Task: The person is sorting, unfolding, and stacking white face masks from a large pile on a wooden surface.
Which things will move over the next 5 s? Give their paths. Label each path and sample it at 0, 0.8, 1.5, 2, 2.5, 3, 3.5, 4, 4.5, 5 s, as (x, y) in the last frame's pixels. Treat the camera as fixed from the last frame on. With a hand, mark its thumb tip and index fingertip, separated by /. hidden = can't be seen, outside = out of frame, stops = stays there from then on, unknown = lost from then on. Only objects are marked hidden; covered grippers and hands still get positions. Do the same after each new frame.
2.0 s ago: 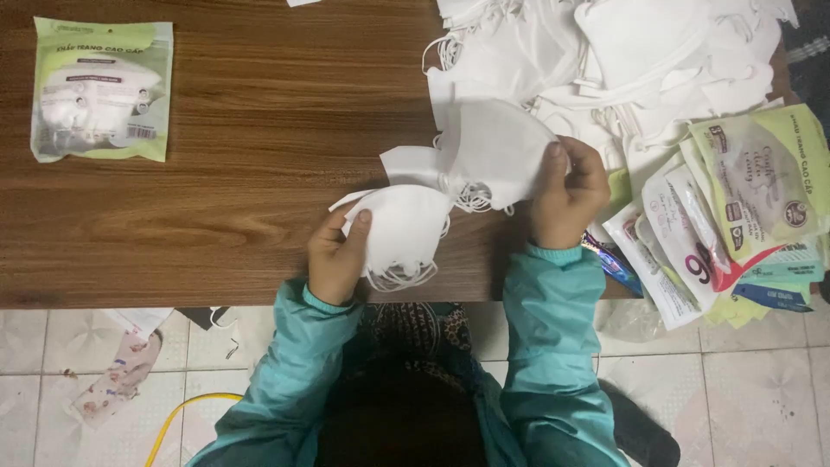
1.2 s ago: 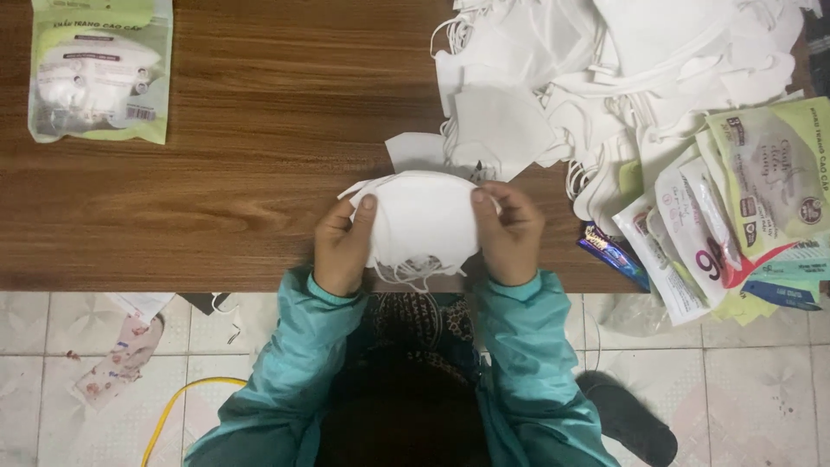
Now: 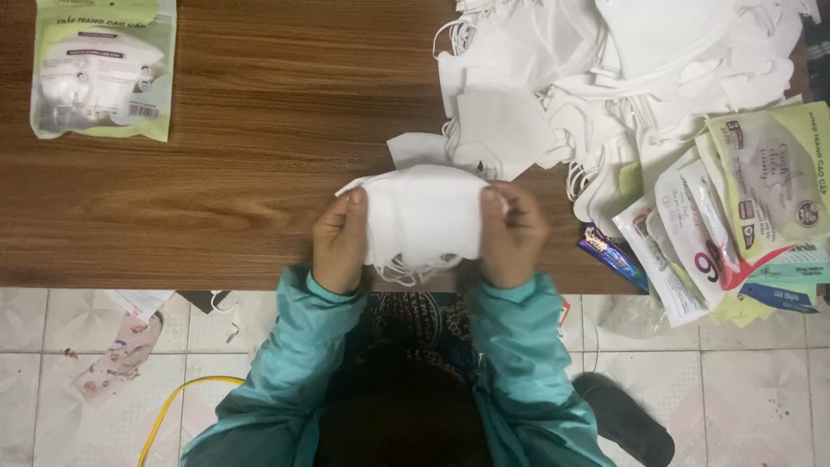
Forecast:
stack of white face masks: (399, 226) (306, 187) (380, 214) (383, 215) stops
small white face mask: (418, 152) (413, 169) (387, 197) hidden hidden hidden hidden hidden hidden hidden
white folded face mask: (502, 130) (502, 130) (502, 130) (502, 130) (496, 132) (494, 133) (490, 131) (491, 134) (390, 213) (388, 213)
left hand: (351, 192)/(372, 193) (257, 178)/(254, 170) (358, 205)/(357, 187) (341, 200)/(342, 185) (344, 201)/(344, 188) (346, 202)/(347, 190) (349, 202)/(349, 189) (349, 199)/(350, 187) (362, 199)/(360, 190) (355, 197)/(353, 189)
right hand: (488, 189)/(491, 186) (412, 198)/(413, 184) (377, 232)/(373, 218) (499, 158)/(540, 112) (528, 141)/(538, 125) (530, 137)/(543, 125) (510, 145)/(531, 129) (521, 138)/(548, 119) (408, 209)/(428, 163) (497, 157)/(528, 113)

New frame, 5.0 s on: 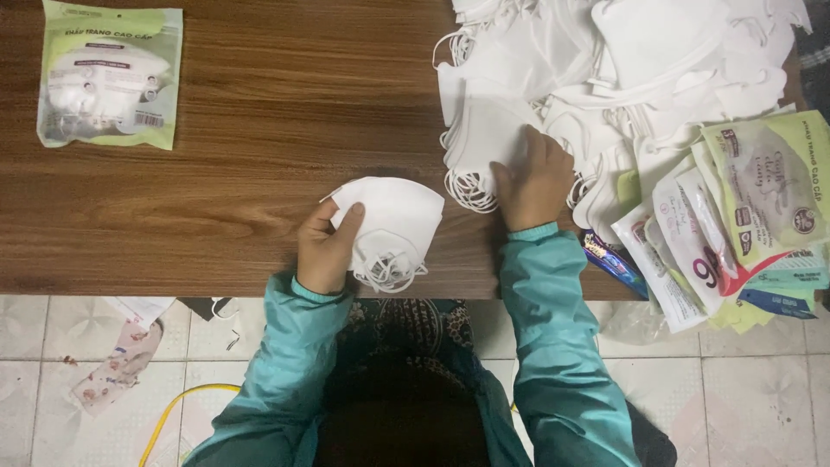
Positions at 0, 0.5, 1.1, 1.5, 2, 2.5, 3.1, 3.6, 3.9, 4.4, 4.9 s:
stack of white face masks: (390, 228) (391, 230) (391, 231) (391, 232) (385, 235) (388, 240) (401, 242) (401, 255) (398, 241) (403, 242) (395, 269)
white folded face mask: (492, 139) (495, 138) (492, 145) (491, 153) (440, 207) (390, 227) hidden hidden hidden hidden hidden
left hand: (359, 206)/(357, 199) (360, 208)/(357, 201) (362, 210)/(360, 203) (363, 212)/(360, 202) (365, 211)/(364, 204) (367, 215)/(354, 190) (346, 217)/(378, 204) (326, 228)/(372, 229) (344, 221)/(374, 236) (346, 219)/(367, 248) (352, 306)/(378, 206)
right hand: (495, 168)/(526, 127) (504, 164)/(520, 147) (524, 152)/(530, 147) (521, 166)/(549, 126) (470, 191)/(480, 170) (431, 235)/(411, 213) (389, 251)/(404, 193) (401, 243)/(398, 221) (400, 242)/(414, 221) (396, 240)/(413, 230) (409, 292)/(414, 236)

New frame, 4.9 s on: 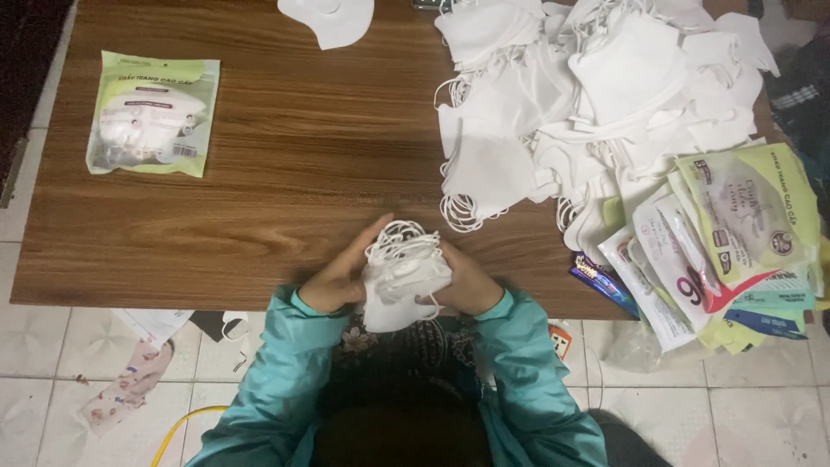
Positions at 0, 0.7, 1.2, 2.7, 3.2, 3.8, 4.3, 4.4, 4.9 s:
stack of white face masks: (402, 275) (401, 250) stops
left hand: (364, 301)/(389, 218) (385, 229)/(389, 221) (383, 227)/(391, 222) (381, 231)/(391, 221) stops
right hand: (415, 299)/(419, 249) (449, 237)/(453, 203) (438, 249)/(434, 227) (436, 253)/(437, 232) (439, 245)/(450, 210) (438, 246)/(444, 214) (429, 257)/(432, 234) (431, 256)/(433, 235) (436, 257)/(433, 235)

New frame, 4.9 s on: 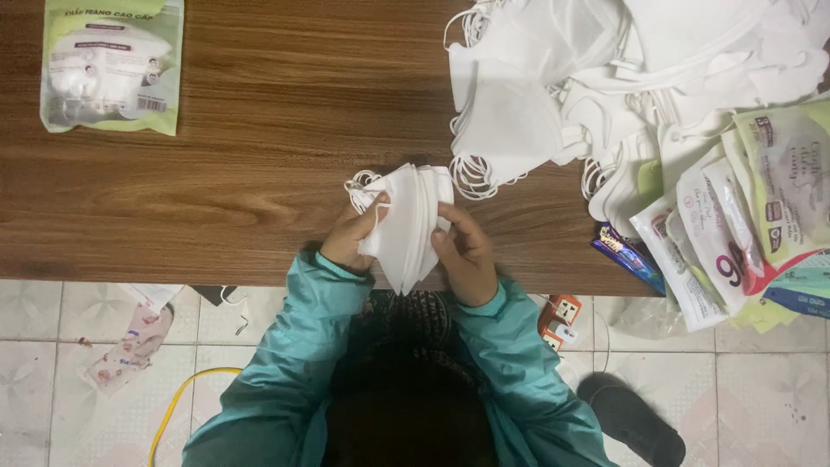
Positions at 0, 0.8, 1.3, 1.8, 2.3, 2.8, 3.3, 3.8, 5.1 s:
stack of white face masks: (406, 224) (403, 223) (403, 224) (404, 223) (405, 224) (406, 224) (407, 226) (407, 226) (432, 215)
left hand: (376, 203)/(388, 192) (371, 202)/(384, 194) (376, 199)/(388, 190) (378, 199)/(390, 189) (377, 202)/(389, 190) (378, 202)/(387, 196) (381, 201)/(390, 195) (385, 200)/(395, 193) (407, 213)/(399, 172)
right hand: (440, 234)/(436, 209) (424, 244)/(442, 191) (432, 236)/(440, 196) (427, 239)/(433, 206) (424, 241)/(428, 212) (431, 233)/(427, 206) (427, 233)/(436, 193) (424, 238)/(425, 209) (432, 229)/(492, 164)

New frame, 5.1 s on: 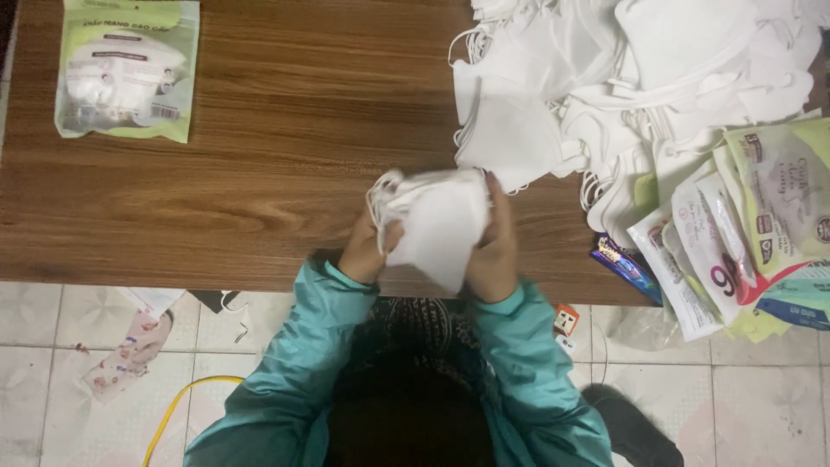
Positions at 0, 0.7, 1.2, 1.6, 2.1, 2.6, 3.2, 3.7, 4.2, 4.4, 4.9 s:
stack of white face masks: (434, 223) (448, 223) (392, 214) (368, 193) (343, 195) (343, 197) (201, 213) (471, 190) (489, 224) (486, 226) (427, 252)
white face mask with round cutout: hidden hidden hidden (434, 219) (533, 165) stops
green plastic mask pouch: (786, 195) (786, 195) (786, 195) (786, 195) (806, 174) (810, 182) (382, 248) (314, 273) (311, 265) (298, 234) (330, 212)
left hand: (411, 221)/(402, 183) (402, 235)/(384, 189) (382, 227)/(356, 205) (358, 211)/(337, 194) (337, 211)/(320, 190) (344, 208)/(321, 189) (233, 205)/(192, 205) (383, 269)/(355, 219) (353, 316)/(353, 264) (346, 259)/(351, 233) (374, 235)/(371, 233)
right hand: (435, 236)/(492, 175) (462, 234)/(482, 209) (421, 249)/(440, 213) (451, 235)/(450, 232) (739, 191)/(779, 168) (768, 207)/(770, 204) (321, 241)/(326, 203) (462, 200)/(483, 181) (490, 233)/(504, 207) (489, 237)/(501, 210) (442, 261)/(431, 239)

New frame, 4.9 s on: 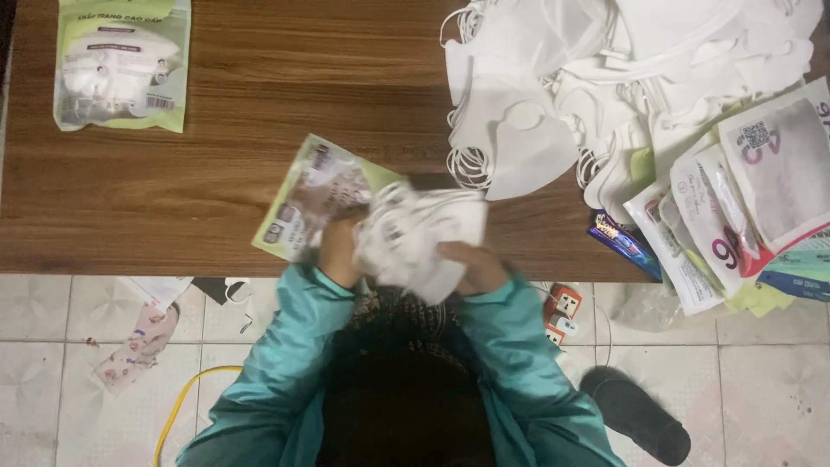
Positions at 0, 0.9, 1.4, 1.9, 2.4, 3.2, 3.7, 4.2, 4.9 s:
stack of white face masks: (421, 237) (413, 241) (395, 219) (373, 261) (202, 64) (182, 67) stops
white face mask with round cutout: (532, 148) (532, 148) (532, 148) (532, 148) (532, 148) (532, 148) (486, 192) (428, 227) (422, 213)
green plastic mask pouch: (327, 201) (330, 213) (402, 220) (401, 254) (206, 59) (188, 61) stops
left hand: (373, 223)/(371, 222) (376, 223)/(379, 203) (456, 285)/(475, 263) (376, 264)/(375, 236) (231, 109)/(255, 71) (428, 222)/(435, 203) (438, 242)/(431, 201) (391, 218)/(401, 205) (392, 205)/(400, 202)
right hand: (441, 248)/(429, 226) (410, 245)/(404, 223) (409, 252)/(411, 246) (430, 237)/(428, 223) (419, 234)/(412, 207) (510, 163)/(573, 114) (511, 187)/(537, 151) (503, 217)/(484, 180) (483, 176)/(495, 173)

